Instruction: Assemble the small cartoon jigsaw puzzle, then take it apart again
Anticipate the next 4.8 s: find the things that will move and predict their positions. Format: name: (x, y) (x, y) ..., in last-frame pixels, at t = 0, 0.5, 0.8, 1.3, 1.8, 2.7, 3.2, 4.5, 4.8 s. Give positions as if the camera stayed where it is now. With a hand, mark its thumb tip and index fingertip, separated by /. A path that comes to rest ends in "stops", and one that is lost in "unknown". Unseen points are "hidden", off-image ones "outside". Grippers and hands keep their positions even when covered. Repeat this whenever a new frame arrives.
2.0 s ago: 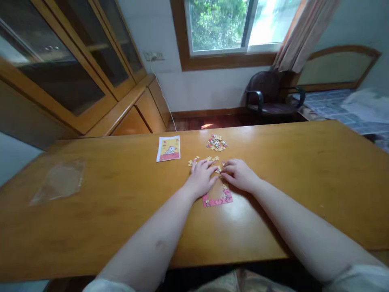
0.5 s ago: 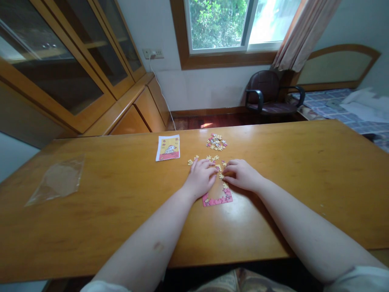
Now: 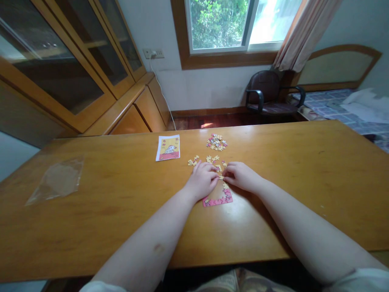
left hand: (218, 179)/(220, 181) (218, 179)/(220, 179) (217, 178)/(220, 175) (216, 176)/(218, 175) (216, 177)/(218, 174) (214, 177)/(217, 172) (208, 171)/(210, 172) (192, 165)/(190, 161) (191, 165)/(191, 163)
right hand: (224, 178)/(224, 178) (225, 178)/(223, 177) (225, 175)/(223, 175) (223, 174)/(221, 173) (223, 174)/(222, 174) (231, 165)/(229, 167) stops

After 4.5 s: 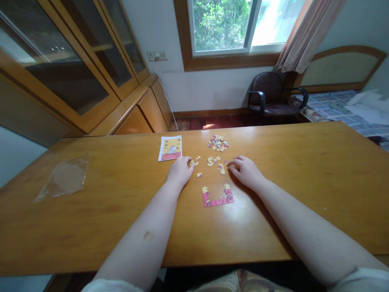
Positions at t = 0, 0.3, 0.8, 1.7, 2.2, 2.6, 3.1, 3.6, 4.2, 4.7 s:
yellow puzzle piece: (192, 163) (192, 163) (206, 170) (218, 177) (220, 177) (219, 175) (221, 174) (222, 175) stops
left hand: (193, 165)/(192, 162) (193, 166)/(193, 163) (204, 173)/(204, 174) (219, 180)/(218, 176) (218, 179)/(219, 172) (218, 178)/(220, 179) (217, 176)/(218, 172) (219, 183)/(221, 175) (218, 184)/(221, 179) (218, 184)/(221, 179)
right hand: (231, 166)/(229, 167) (231, 167)/(229, 167) (226, 172)/(223, 170) (221, 179)/(220, 179) (222, 180)/(219, 180) (222, 177)/(220, 177) (225, 176)/(223, 174) stops

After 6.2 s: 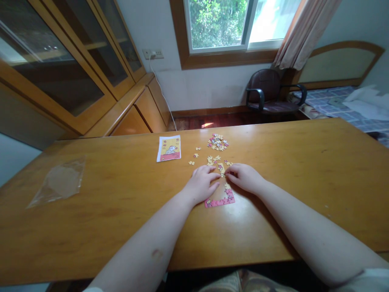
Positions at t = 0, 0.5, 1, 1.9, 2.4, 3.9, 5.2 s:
small yellow puzzle piece: hidden hidden (199, 174) (199, 174) (199, 174) (201, 171) (200, 167)
left hand: (219, 183)/(221, 178) (214, 179)/(216, 171) (197, 162)/(194, 153) (204, 165)/(207, 156) (193, 159)/(195, 154) (202, 172)/(200, 172) (199, 168)/(199, 169)
right hand: (228, 175)/(226, 176) (228, 174)/(222, 171) (227, 171)/(222, 167) (229, 166)/(226, 163) (229, 166)/(226, 164) (225, 172)/(221, 168) (234, 164)/(232, 164)

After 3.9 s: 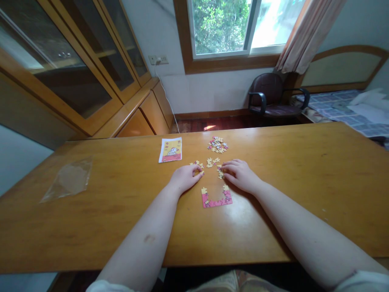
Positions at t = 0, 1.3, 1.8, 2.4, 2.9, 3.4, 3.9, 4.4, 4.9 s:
right hand: (225, 174)/(221, 170) (234, 166)/(232, 166) (233, 167)/(233, 167) (225, 176)/(223, 169) (224, 176)/(223, 171) (235, 166)/(234, 168) (229, 170)/(226, 167) (224, 174)/(223, 166) (224, 176)/(222, 166)

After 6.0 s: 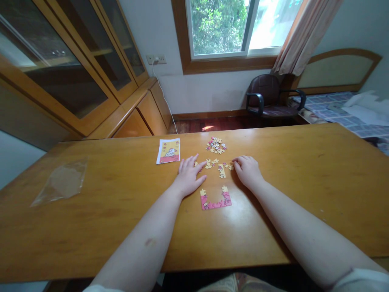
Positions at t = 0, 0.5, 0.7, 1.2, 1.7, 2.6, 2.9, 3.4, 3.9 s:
left hand: (204, 176)/(205, 163) (206, 175)/(206, 164) (210, 178)/(212, 164) (209, 177)/(209, 163) (209, 176)/(208, 162) (185, 166)/(193, 162) (186, 165)/(192, 160) (190, 167)/(192, 163) (196, 168)/(198, 168)

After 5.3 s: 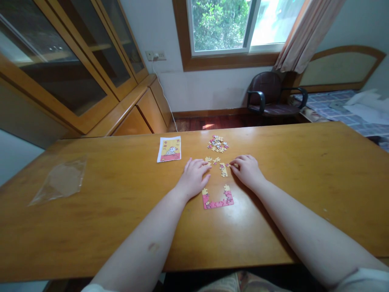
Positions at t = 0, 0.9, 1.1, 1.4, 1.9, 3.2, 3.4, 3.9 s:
yellow patterned puzzle piece: (230, 165) (227, 175) (225, 180) (225, 183) stops
yellow puzzle piece: hidden (243, 160) (243, 160) (243, 160) (243, 160) (243, 162) (242, 164) (224, 178)
left hand: (208, 175)/(212, 169) (217, 187)/(220, 187) (223, 199)/(227, 196) (224, 200)/(227, 193) (224, 200)/(226, 194) (220, 197)/(224, 186) stops
right hand: (231, 165)/(231, 166) (232, 177)/(231, 178) (230, 181)/(229, 182) (228, 183)/(225, 183) (230, 184)/(225, 184) (245, 163)/(241, 163) (244, 165)/(241, 164) (227, 179)/(225, 179)

